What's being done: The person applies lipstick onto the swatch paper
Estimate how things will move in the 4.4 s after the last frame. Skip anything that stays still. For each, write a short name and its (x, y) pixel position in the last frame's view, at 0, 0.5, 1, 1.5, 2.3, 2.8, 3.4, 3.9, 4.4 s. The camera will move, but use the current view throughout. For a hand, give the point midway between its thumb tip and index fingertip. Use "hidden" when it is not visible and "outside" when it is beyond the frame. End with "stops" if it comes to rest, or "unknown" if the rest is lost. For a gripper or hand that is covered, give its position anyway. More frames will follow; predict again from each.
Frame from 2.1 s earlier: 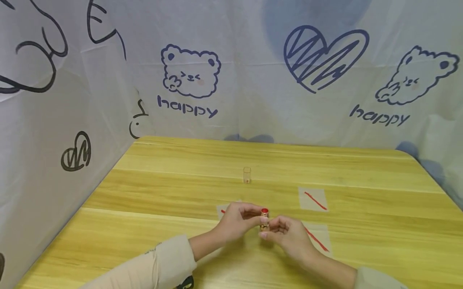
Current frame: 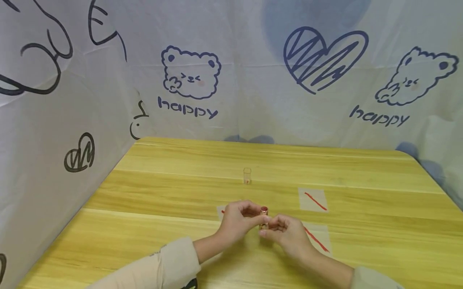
gold lipstick tube: (264, 221) (265, 222) (264, 223) (264, 222) (263, 219) (265, 219) (265, 217) (269, 211) (271, 206)
left hand: (264, 212) (265, 211) (265, 212) (265, 211) (264, 207) (265, 209) (266, 207) (260, 195) (247, 174)
right hand: (259, 226) (260, 226) (259, 227) (258, 226) (258, 224) (259, 223) (260, 223) (263, 215) (266, 211)

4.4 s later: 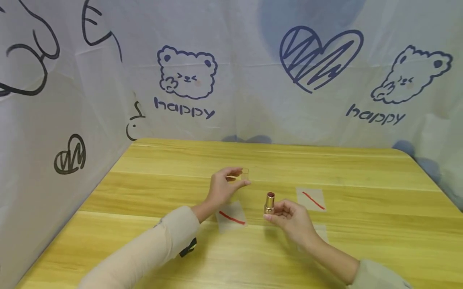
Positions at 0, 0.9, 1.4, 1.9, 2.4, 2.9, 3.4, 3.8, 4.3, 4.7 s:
clear lipstick cap: (245, 176) (245, 176) (244, 176) (241, 166) (243, 170) (246, 186) (245, 201) (247, 207) (250, 211) (248, 214)
left hand: (245, 174) (246, 175) (245, 177) (244, 165) (245, 170) (247, 187) (246, 200) (246, 208) (245, 211) (244, 213)

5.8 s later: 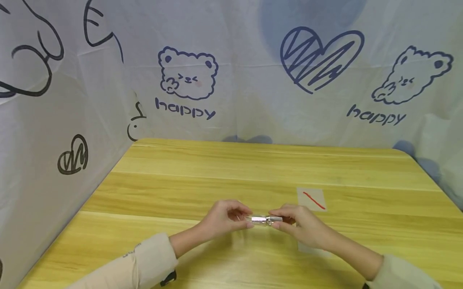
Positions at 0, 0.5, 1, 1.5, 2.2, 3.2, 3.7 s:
gold lipstick tube: (267, 220) (267, 220) (267, 218) (269, 197) (268, 183) (265, 178) hidden
clear lipstick cap: (256, 219) (258, 219) (259, 216) (262, 193) (266, 175) (266, 171) hidden
left hand: (250, 216) (252, 216) (252, 211) (250, 191) (261, 173) (263, 167) unknown
right hand: (266, 215) (267, 216) (267, 214) (269, 199) (264, 188) (261, 180) unknown

